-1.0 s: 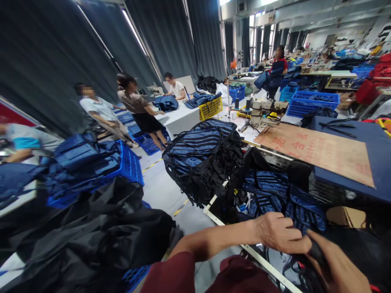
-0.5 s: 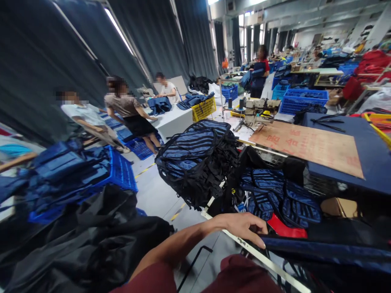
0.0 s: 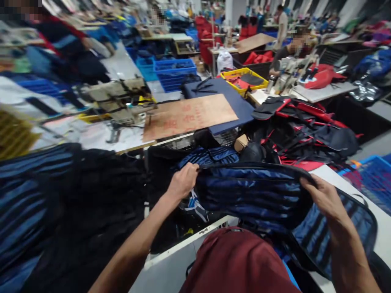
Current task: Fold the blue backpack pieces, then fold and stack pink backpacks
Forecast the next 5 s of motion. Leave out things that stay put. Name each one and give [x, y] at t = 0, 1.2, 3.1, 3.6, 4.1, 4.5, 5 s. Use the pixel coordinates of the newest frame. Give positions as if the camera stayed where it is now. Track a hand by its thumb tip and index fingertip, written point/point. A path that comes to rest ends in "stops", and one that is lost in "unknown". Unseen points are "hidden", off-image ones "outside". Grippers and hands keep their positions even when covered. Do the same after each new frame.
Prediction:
blue backpack piece with black stripes: [254, 194] [320, 229] hidden [338, 229] stops
blue backpack piece with black stripes: hidden hidden hidden hidden [219, 183] [211, 184] [234, 188]
left hand: [198, 171]/[200, 171] [302, 166]/[299, 167] unknown

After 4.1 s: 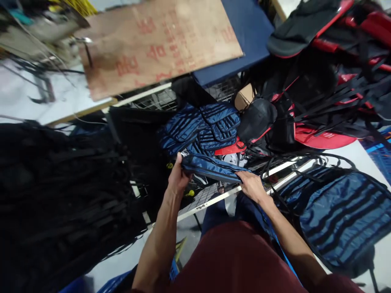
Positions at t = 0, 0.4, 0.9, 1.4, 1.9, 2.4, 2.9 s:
blue backpack piece with black stripes: [211, 168] [200, 177] [231, 190] [226, 187] [226, 205] [231, 173] [231, 197]
left hand: [181, 154]/[186, 156] [144, 159]/[155, 160] [222, 181]/[216, 183] unknown
right hand: [244, 183]/[235, 176] [247, 188]/[243, 183] [240, 200]/[234, 178] [248, 202]/[243, 183] [253, 201]/[246, 180] [240, 186]/[235, 176] [250, 201]/[245, 191]

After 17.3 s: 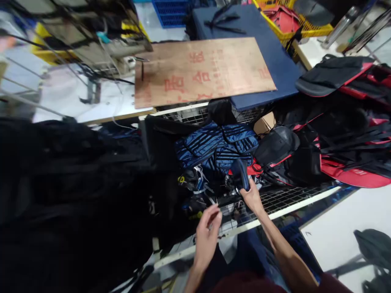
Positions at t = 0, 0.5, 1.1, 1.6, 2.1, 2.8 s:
blue backpack piece with black stripes: [240, 174] outside outside outside outside outside
left hand: [222, 212]/[218, 206] [206, 270]/[204, 264] [238, 271]/[232, 273] [199, 239]/[216, 234] [214, 216]/[210, 220] unknown
right hand: [242, 189]/[243, 185] [265, 236]/[258, 237] [242, 233]/[234, 199] [259, 258]/[252, 226] [288, 281]/[279, 257] [246, 286]/[248, 273]

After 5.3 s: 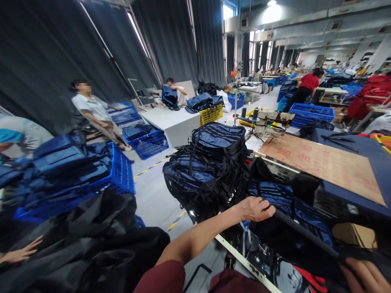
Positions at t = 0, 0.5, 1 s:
blue backpack piece with black stripes: [296, 240] [300, 265] outside
left hand: [268, 209]/[270, 208] [301, 255]/[301, 247] [262, 254]/[259, 247]

